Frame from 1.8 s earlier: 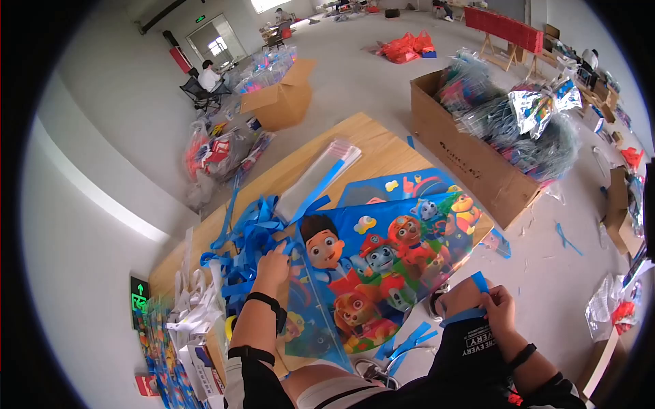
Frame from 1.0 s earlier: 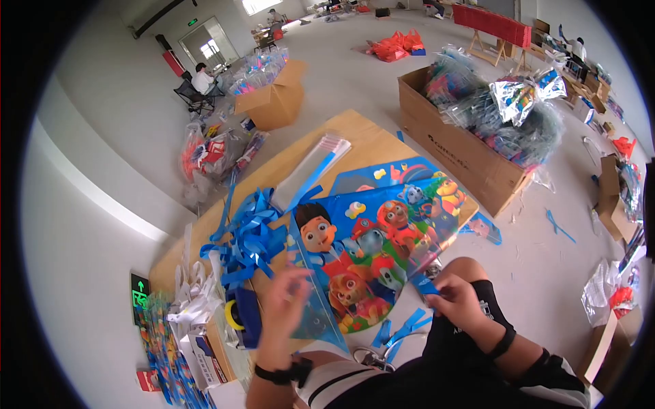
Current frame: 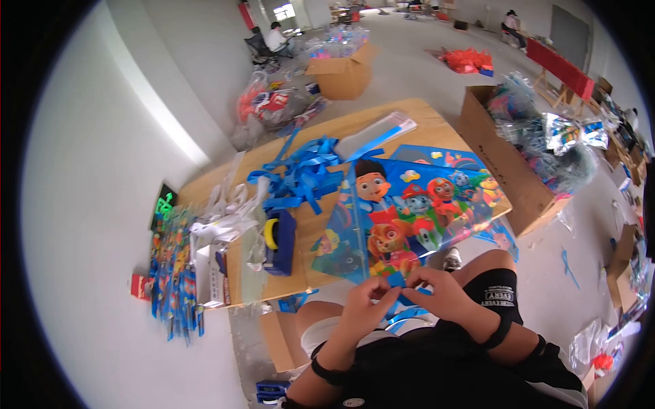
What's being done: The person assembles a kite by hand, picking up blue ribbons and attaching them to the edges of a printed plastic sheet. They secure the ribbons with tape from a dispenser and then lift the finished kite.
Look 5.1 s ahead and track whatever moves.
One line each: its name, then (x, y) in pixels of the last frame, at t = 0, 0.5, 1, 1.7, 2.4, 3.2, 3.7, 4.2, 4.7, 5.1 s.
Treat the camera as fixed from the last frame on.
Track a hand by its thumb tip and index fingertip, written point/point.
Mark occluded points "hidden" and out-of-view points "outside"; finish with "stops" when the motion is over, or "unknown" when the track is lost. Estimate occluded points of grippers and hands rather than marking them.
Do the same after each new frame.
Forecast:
blue ribbon: (397, 282) (405, 281) (443, 292) (453, 284) (447, 288) (437, 290) (444, 295) (444, 301) (441, 296) (439, 291)
strip of clear tape: hidden hidden hidden hidden (254, 285) (426, 279) (433, 277) (428, 280) (428, 277) (425, 256)
left hand: (397, 291)/(391, 295) (334, 266)/(333, 262) (254, 249)/(271, 259) (253, 249)/(261, 261) (264, 277)/(267, 279) (421, 284)/(425, 273) (434, 281)/(436, 270) (434, 286)/(430, 273) (436, 290)/(425, 250) (430, 291)/(422, 259)
right hand: (406, 295)/(409, 290) (412, 288)/(416, 283) (449, 293)/(451, 289) (461, 282)/(463, 280) (458, 293)/(460, 289) (445, 294)/(443, 290) (452, 297)/(452, 294) (454, 300)/(454, 293) (446, 294)/(446, 288) (444, 294)/(444, 292)

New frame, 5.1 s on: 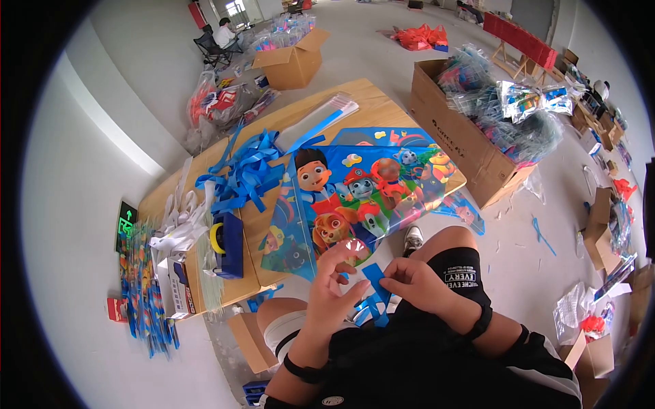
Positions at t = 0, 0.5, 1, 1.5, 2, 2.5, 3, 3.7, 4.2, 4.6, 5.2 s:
strip of clear tape: (353, 248) (360, 263) (362, 261) (360, 259) (360, 263) (361, 264) (364, 266) (364, 266) (363, 266) (364, 268) (365, 274)
left hand: (363, 285)/(351, 252) (345, 272)/(367, 264) (344, 271)/(366, 261) (344, 270)/(363, 261) (345, 273)/(363, 265) (334, 271)/(359, 266) (336, 271)/(365, 266) (337, 270)/(364, 266) (339, 271)/(364, 266) (339, 272)/(364, 268) (370, 284)/(363, 269)

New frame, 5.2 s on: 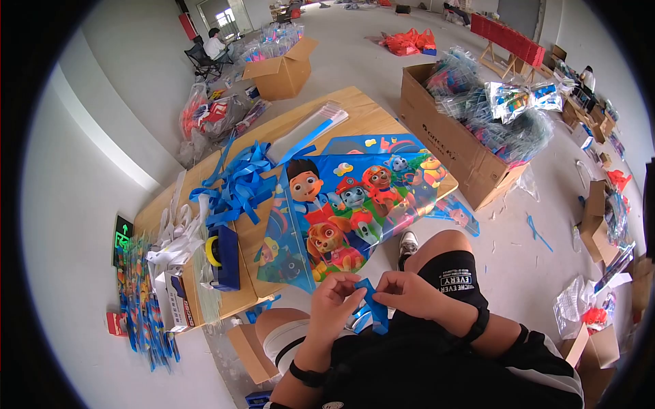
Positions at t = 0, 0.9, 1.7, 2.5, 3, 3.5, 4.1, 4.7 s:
blue ribbon: (374, 303) (371, 302) (424, 263) (462, 167) (448, 166) stops
strip of clear tape: (359, 282) (354, 286) (388, 257) (423, 162) (417, 161) stops
left hand: (364, 292)/(357, 277) (358, 285)/(346, 268) (385, 254)/(382, 241) (424, 160)/(420, 159) (418, 158)/(414, 158) (418, 156)/(414, 156) (420, 156)/(416, 155) (413, 153)/(407, 150)
right hand: (375, 299)/(378, 298) (375, 303)/(377, 302) (408, 277)/(409, 274) (458, 193)/(459, 197) (449, 195)/(447, 204) (451, 192)/(453, 199) stops

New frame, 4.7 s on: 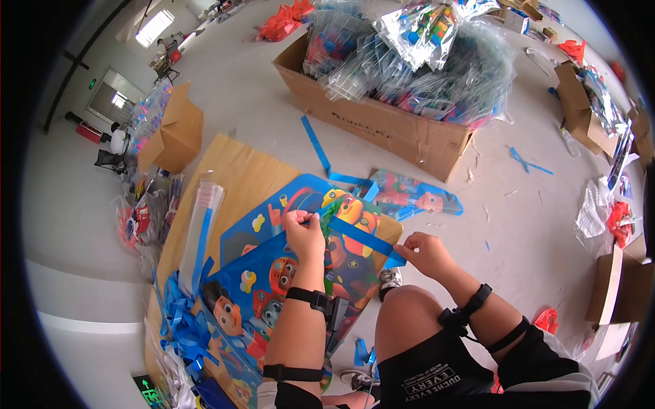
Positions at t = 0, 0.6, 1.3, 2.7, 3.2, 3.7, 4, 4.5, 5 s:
blue ribbon: (368, 239) (363, 252) (355, 322) (355, 322) hidden hidden hidden hidden hidden
cartoon-printed kite sheet: (285, 286) (285, 286) (285, 286) (287, 287) (283, 280) (279, 290) (274, 293) (269, 304) (269, 304)
left hand: (314, 213)/(305, 213) (331, 239)/(327, 221) outside (301, 367)/(273, 353) (293, 354)/(266, 338) (305, 352)/(280, 336) (306, 352)/(280, 334) (220, 368)/(212, 362) (203, 358)/(201, 361)
right hand: (397, 249)/(406, 253) (473, 274)/(468, 279) unknown

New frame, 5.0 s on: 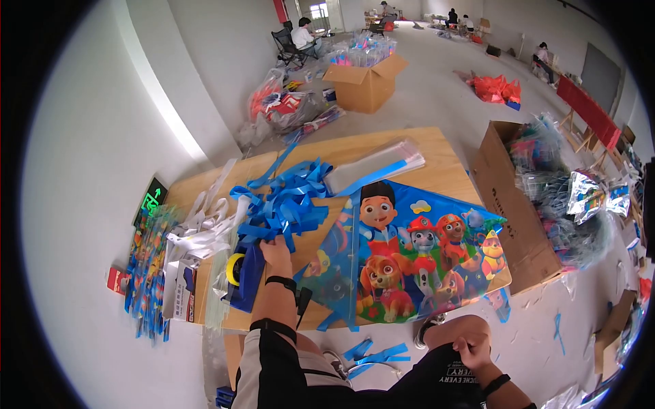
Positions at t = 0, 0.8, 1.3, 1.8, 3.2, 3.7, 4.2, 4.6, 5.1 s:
long blue ribbon: hidden (277, 224) (259, 180) (226, 148) (430, 375) (365, 392) (367, 402) (375, 398) (395, 401)
long blue ribbon: hidden (277, 224) (259, 180) (226, 148) (420, 384) (365, 392) (363, 396) (351, 388) (371, 397)
left hand: (278, 234)/(268, 233) (282, 222)/(279, 217) (259, 178)/(250, 161) (198, 98)/(172, 85) (322, 405)/(330, 373) (352, 384)/(356, 379) (353, 394)/(330, 358) (368, 401)/(350, 379) (383, 407)/(370, 393)
right hand: (459, 339)/(458, 348) (457, 339)/(456, 348) (455, 338)/(454, 346) (455, 341)/(453, 345) (473, 322)/(458, 321) outside outside outside (387, 408)/(383, 403)

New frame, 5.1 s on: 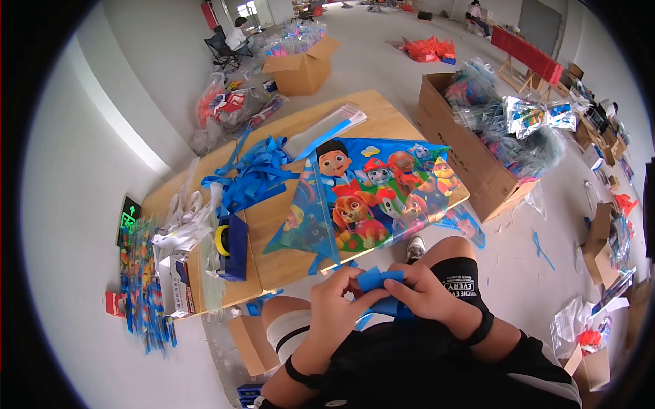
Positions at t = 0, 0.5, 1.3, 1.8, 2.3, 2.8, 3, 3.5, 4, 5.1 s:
long blue ribbon: (391, 278) (392, 298) (401, 310) (389, 288) (421, 199) (386, 149) (403, 209) (346, 278) (245, 201) (233, 214)
long blue ribbon: (368, 280) (364, 275) (367, 282) (358, 305) (300, 315) (356, 308) (346, 313) (313, 307) (276, 337) (294, 285)
left hand: (383, 290)/(367, 279) (364, 278)/(351, 282) (372, 291)/(368, 284) (378, 318)/(372, 313) (243, 313)/(238, 312) (366, 297)/(366, 290) (355, 306)/(355, 299) (306, 296)/(312, 291) (263, 342)/(262, 339) (291, 289)/(277, 280)
right hand: (385, 283)/(381, 286) (385, 289)/(386, 284) (390, 286)/(376, 298) (389, 289)/(381, 287) (440, 160)/(428, 161) outside/(469, 13) (456, 142)/(459, 143) (349, 293)/(350, 293) (230, 140)/(234, 151) (302, 304)/(305, 295)

